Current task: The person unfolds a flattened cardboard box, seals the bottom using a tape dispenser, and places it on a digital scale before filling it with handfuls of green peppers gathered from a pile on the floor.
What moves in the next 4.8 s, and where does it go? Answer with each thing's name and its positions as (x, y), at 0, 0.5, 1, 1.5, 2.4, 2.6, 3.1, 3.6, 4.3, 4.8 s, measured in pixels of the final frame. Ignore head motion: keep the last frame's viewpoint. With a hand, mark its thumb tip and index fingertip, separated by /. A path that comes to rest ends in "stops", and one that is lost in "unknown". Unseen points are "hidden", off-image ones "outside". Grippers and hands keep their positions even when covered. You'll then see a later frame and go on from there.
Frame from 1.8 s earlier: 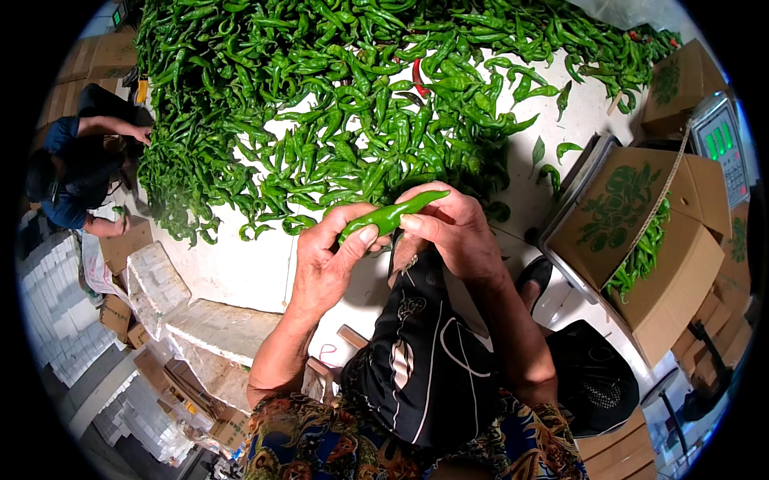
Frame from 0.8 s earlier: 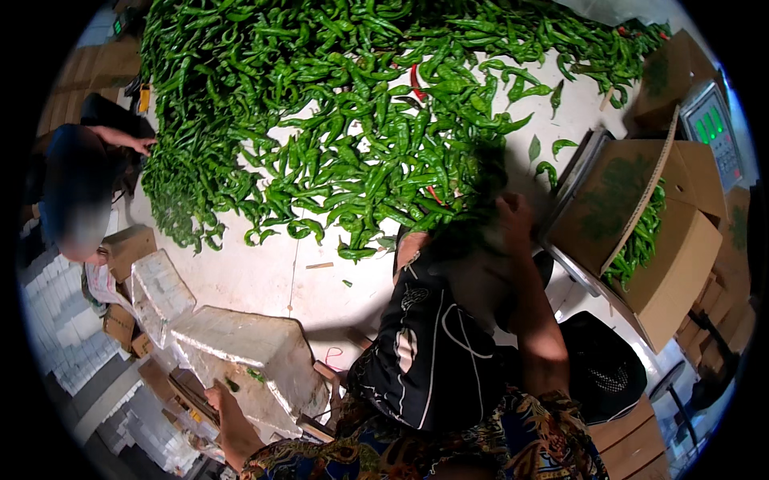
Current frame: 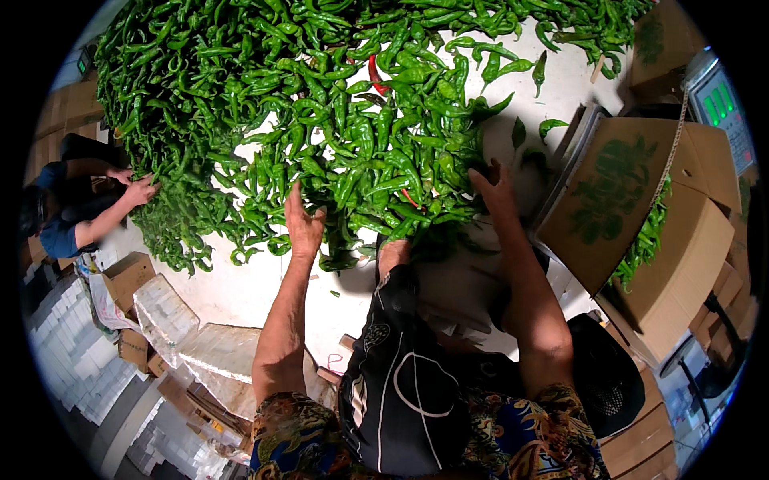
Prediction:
first bunch of green peppers: (394, 162) (394, 168) (413, 157) (412, 145) (379, 99) (657, 144) (663, 215) stops
left hand: (317, 211)/(299, 182) (356, 204)/(328, 166) (409, 184)/(373, 132) (420, 161)/(384, 109) (393, 175)/(362, 75) (636, 260)/(725, 145) (673, 226)/(692, 197) (399, 95)/(403, 55) (439, 150)/(448, 85) (458, 138)/(457, 95)
right hand: (472, 171)/(491, 158) (450, 175)/(473, 162) (454, 137)/(444, 140) (439, 134)/(435, 132) (462, 214)/(496, 102) (722, 341)/(750, 236) (696, 319)/(708, 295) (498, 199)/(522, 186) (472, 156)/(478, 153) (472, 129)/(473, 122)

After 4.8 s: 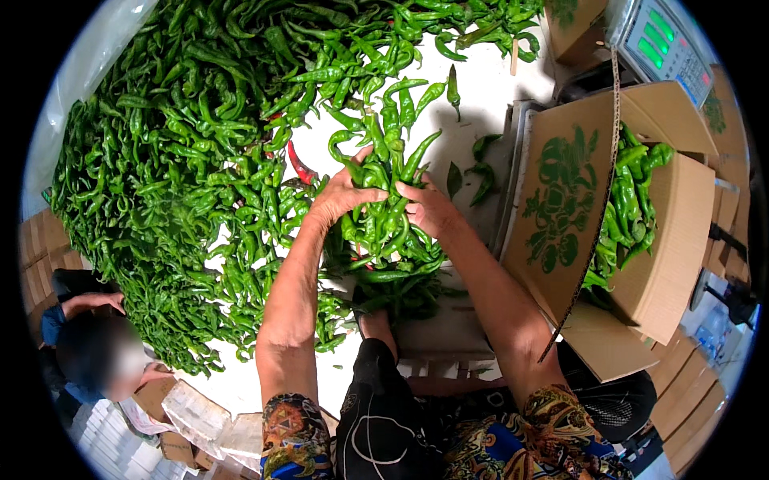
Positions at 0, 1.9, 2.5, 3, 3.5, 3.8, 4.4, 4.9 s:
second bunch of green peppers: (384, 178) (632, 212) stops
third bunch of green peppers: (384, 258) (365, 255) (353, 230) (358, 225) (361, 223) (360, 226) (359, 248) (327, 274)
thin red pepper: (358, 257) (358, 257) (358, 257) (358, 257) (367, 277) (369, 277) (378, 324) (396, 406)
left hand: (387, 199)/(375, 151) (338, 324)/(308, 309) (319, 271)/(286, 231) (318, 251)/(304, 192) (325, 244)/(325, 186) (332, 250)/(331, 189) (347, 270)/(332, 209) (324, 345)/(245, 236)
right hand: (399, 183)/(402, 170) (405, 300)/(414, 280) (408, 265)/(432, 223) (398, 254)/(430, 199) (381, 250)/(396, 197) (378, 256)/(385, 205) (369, 264)/(368, 208) (365, 345)/(361, 234)

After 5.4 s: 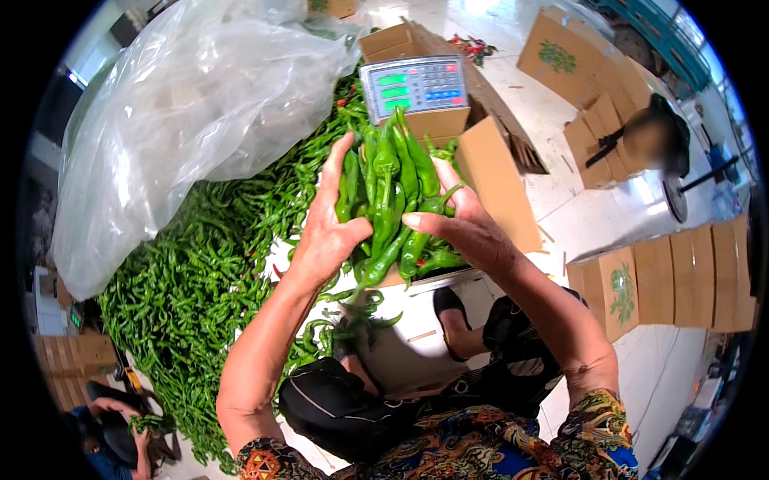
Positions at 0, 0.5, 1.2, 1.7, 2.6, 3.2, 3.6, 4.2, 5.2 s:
third bunch of green peppers: (392, 198) (431, 225) (426, 200) stops
long tapered green pepper: (418, 158) (446, 169) (435, 190) (427, 199) (285, 349) (274, 397) hidden hidden hidden
curved green pepper: (416, 244) (452, 232) (452, 251) (452, 266) (377, 257) stops
thin red pepper: (421, 260) (446, 236) stops
left hand: (367, 227)/(348, 140) (411, 203)/(391, 159) (421, 181)/(425, 165) (419, 187)/(420, 178) (268, 331)/(284, 296) (264, 387)/(286, 368) (230, 447)/(235, 447) outside outside
right hand: (411, 218)/(404, 157) (449, 213)/(436, 176) (445, 234)/(431, 199) (443, 247)/(427, 209) (433, 261)/(421, 233) (415, 262)/(407, 236) (411, 250)/(411, 224) (410, 223)/(409, 204) (486, 194)/(486, 178)

